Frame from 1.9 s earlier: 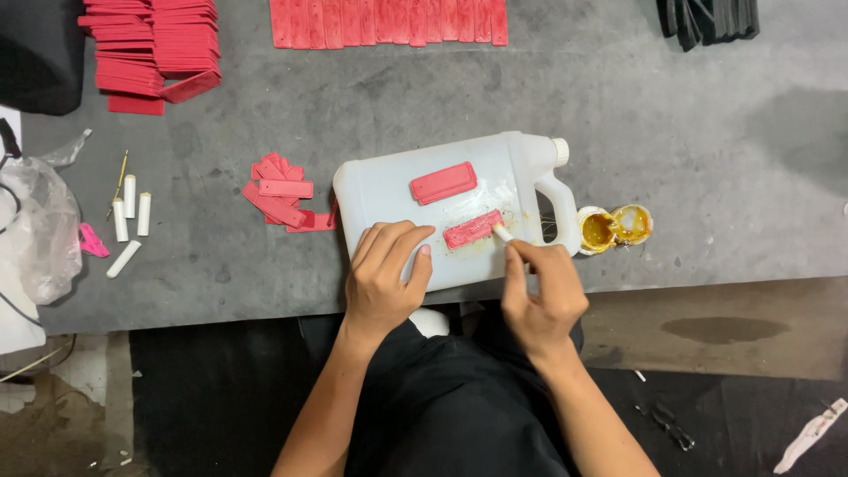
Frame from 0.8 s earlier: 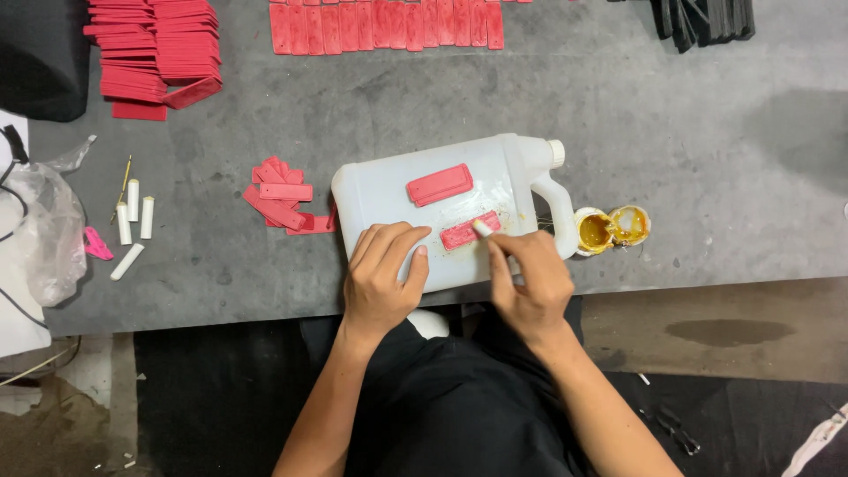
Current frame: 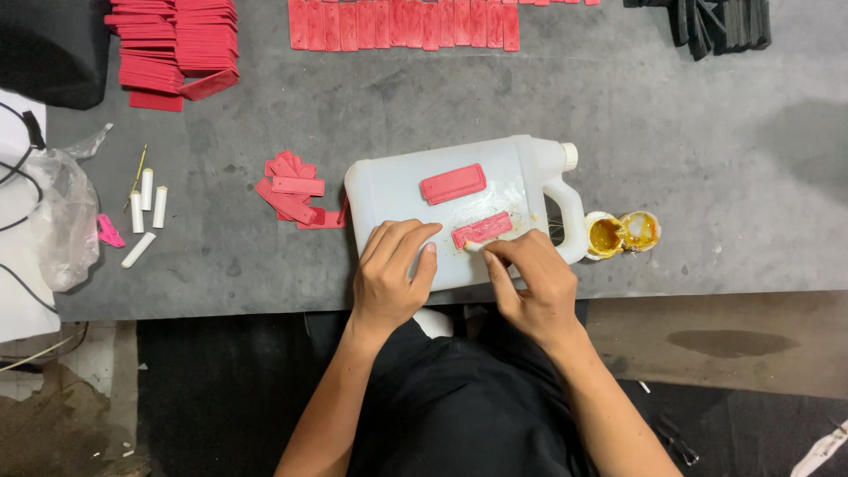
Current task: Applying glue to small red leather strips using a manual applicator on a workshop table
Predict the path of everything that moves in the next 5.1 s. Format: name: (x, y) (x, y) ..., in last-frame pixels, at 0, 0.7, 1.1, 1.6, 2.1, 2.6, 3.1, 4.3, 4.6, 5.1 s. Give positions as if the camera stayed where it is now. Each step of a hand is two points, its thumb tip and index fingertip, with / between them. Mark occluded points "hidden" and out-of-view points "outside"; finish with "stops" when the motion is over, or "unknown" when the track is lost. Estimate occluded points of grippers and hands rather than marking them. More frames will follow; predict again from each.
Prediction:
white glue applicator stick: (476, 246) (560, 224) (572, 237) (622, 206) (600, 75) (566, 29) (546, 19) (546, 14) outside (556, 118)
red leather strip: (482, 231) (482, 231) (484, 234) (552, 182) (542, 44) (538, 38) (526, 31) (524, 28) (517, 23) (525, 28)
left hand: (428, 240)/(441, 227) (459, 254)/(456, 230) (464, 254)/(458, 241) (518, 177)/(537, 160) (529, 26)/(540, 20) outside (461, 0)/outside (329, 143)/(338, 133) (318, 158)/(332, 151) (292, 209)/(305, 234)
right hand: (488, 250)/(483, 251) (580, 233)/(578, 233) (593, 246)/(593, 245) (648, 213)/(647, 212) (621, 73)/(617, 71) (586, 30)/(578, 28) (565, 21)/(559, 19) (560, 20)/(556, 16) (555, 9)/(550, 3) (584, 118)/(571, 110)

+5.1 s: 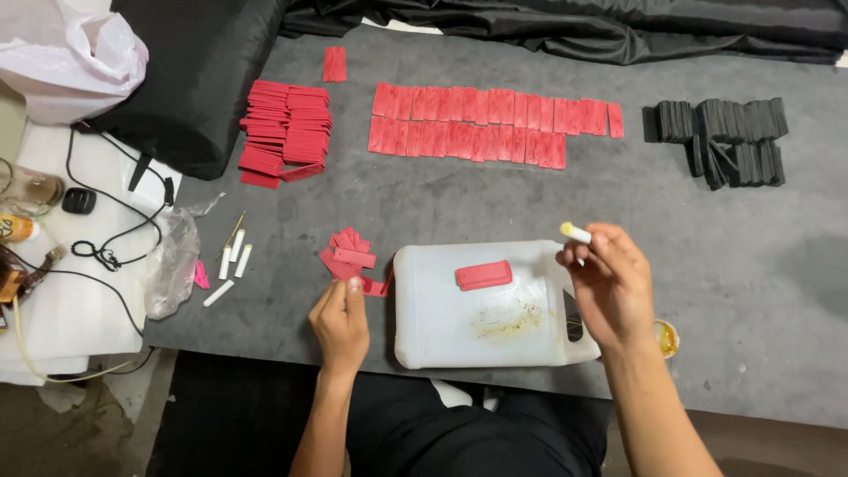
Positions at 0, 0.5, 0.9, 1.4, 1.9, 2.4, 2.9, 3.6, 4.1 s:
white glue applicator stick: (576, 233) (640, 353) (673, 370) (655, 356) (630, 338) (655, 347) (732, 369) (719, 363) (758, 398)
red leather strip: (484, 274) (482, 272) (497, 290) (511, 322) stops
left hand: (352, 281)/(358, 302) (474, 288)/(478, 272) (493, 312)/(493, 295) (498, 342)/(496, 334) (493, 340)/(493, 332) stops
right hand: (600, 237)/(589, 229) (662, 365)/(652, 353) (693, 383)/(683, 370) (664, 365)/(669, 356) (629, 338)/(639, 341) (678, 342)/(663, 363) (746, 379)/(755, 375) (734, 371)/(738, 369) (780, 409)/(794, 409)

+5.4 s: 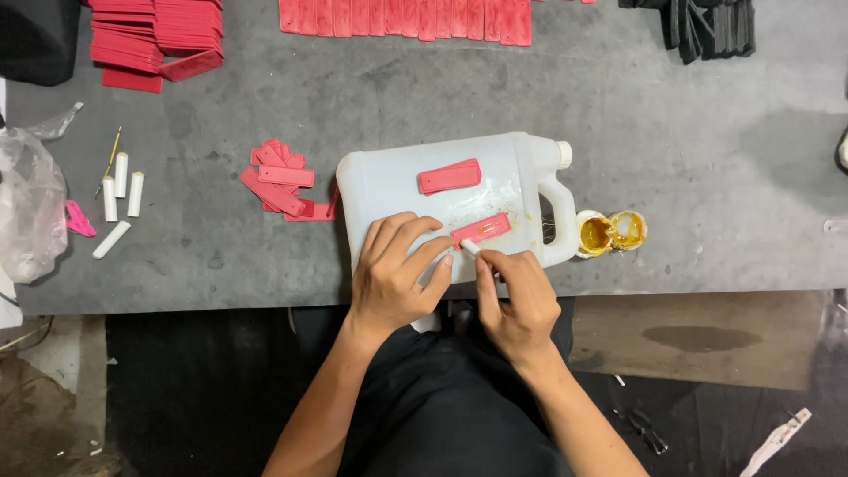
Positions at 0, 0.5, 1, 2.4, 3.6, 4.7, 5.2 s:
white glue applicator stick: (473, 248) (499, 224) (474, 239) (504, 220) (513, 218) (515, 235) (491, 233)
right hand: (480, 255)/(479, 252) (513, 231)/(510, 228) (484, 244)/(482, 244) (520, 224)/(516, 222) (531, 222)/(524, 221) (528, 246)/(522, 244) (503, 238)/(497, 237)

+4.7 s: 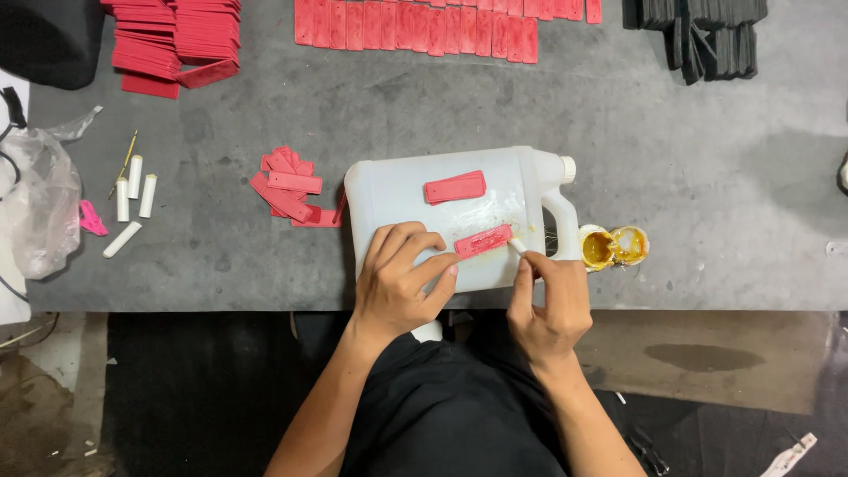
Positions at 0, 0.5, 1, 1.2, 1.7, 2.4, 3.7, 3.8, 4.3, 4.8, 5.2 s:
white glue applicator stick: (518, 246) (495, 243) (487, 252) (464, 253) (467, 242) (474, 248) (507, 238) (478, 248) (519, 233) (509, 236) (511, 241)
left hand: (454, 262)/(456, 261) (448, 260)/(454, 251) (440, 259)/(449, 248) stops
right hand: (530, 257)/(525, 255) (506, 249)/(500, 247) (502, 258)/(496, 257) (476, 259)/(470, 257) (480, 248)/(474, 247) (488, 247)/(482, 248) (521, 246)/(517, 243) (491, 255)/(486, 253) (533, 238)/(527, 237) (524, 241)/(520, 241) (525, 247)/(520, 245)

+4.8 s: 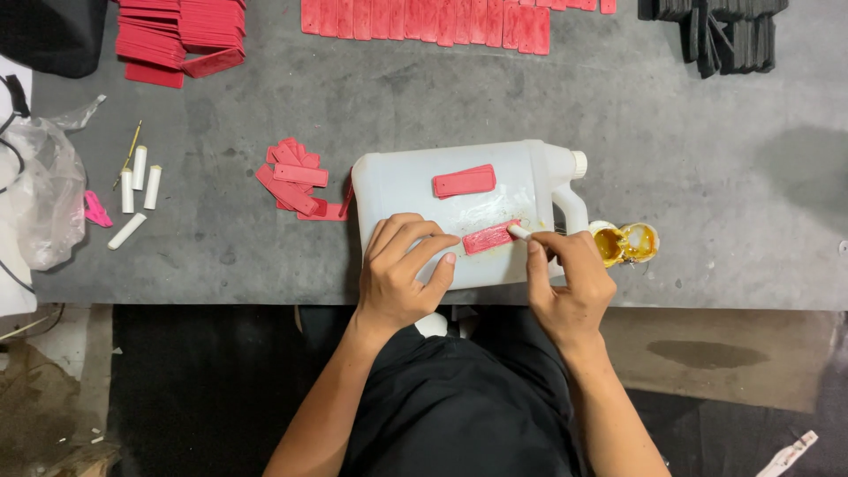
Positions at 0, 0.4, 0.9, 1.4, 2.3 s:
white glue applicator stick: (519, 232) (521, 237) (524, 233) (528, 247) (582, 265)
left hand: (448, 251)/(459, 243) (449, 252)/(460, 243) (452, 250)/(462, 241) (453, 253)/(462, 242) (476, 253)/(471, 256)
right hand: (535, 237)/(531, 238) (536, 243)/(531, 242) (540, 239)/(533, 239) (544, 253)/(535, 254) (605, 272)/(604, 269)

